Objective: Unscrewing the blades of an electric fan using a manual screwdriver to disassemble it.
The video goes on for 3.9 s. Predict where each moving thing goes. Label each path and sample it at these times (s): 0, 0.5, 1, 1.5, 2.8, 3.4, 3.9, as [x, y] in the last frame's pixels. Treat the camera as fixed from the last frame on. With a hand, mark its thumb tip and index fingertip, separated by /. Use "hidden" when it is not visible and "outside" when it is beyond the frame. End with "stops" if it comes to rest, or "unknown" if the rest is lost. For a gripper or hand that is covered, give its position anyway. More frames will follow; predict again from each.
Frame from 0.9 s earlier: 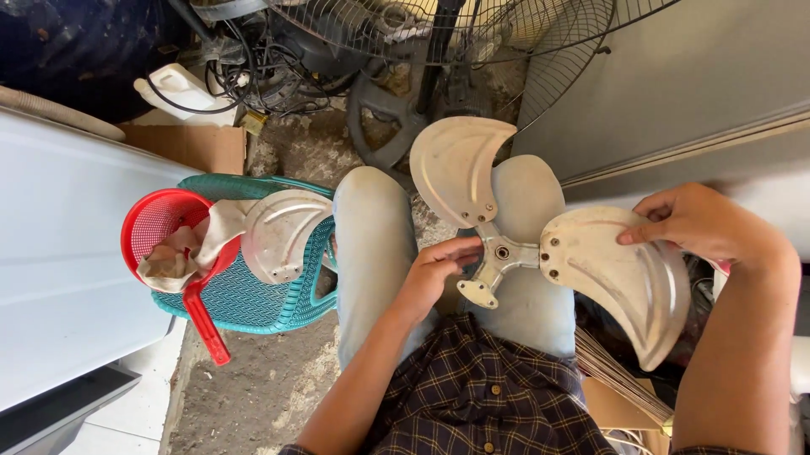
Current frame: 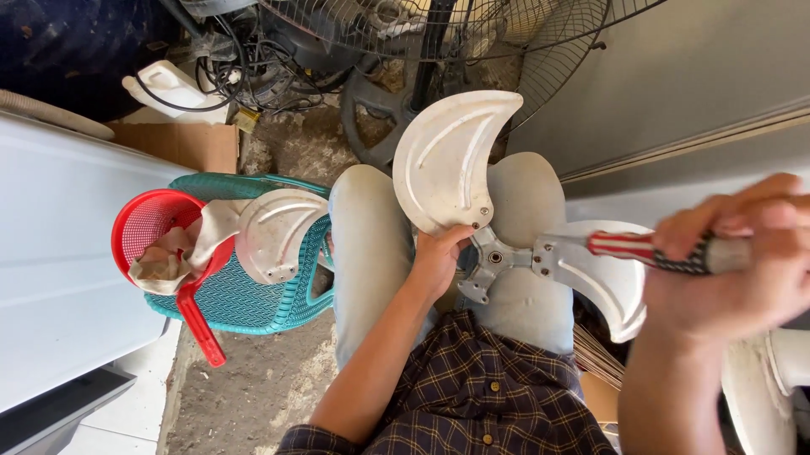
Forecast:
screwdriver with stars-and-stripes handle: [645, 248] [535, 212] [545, 211] [500, 193] [509, 187] [500, 188] [506, 179]
right hand: [762, 213]/[732, 244] [613, 170]/[588, 212] [631, 171]/[599, 212] [513, 148]/[527, 167] [532, 141]/[562, 154] [500, 211]/[548, 177] [519, 159]/[514, 149]

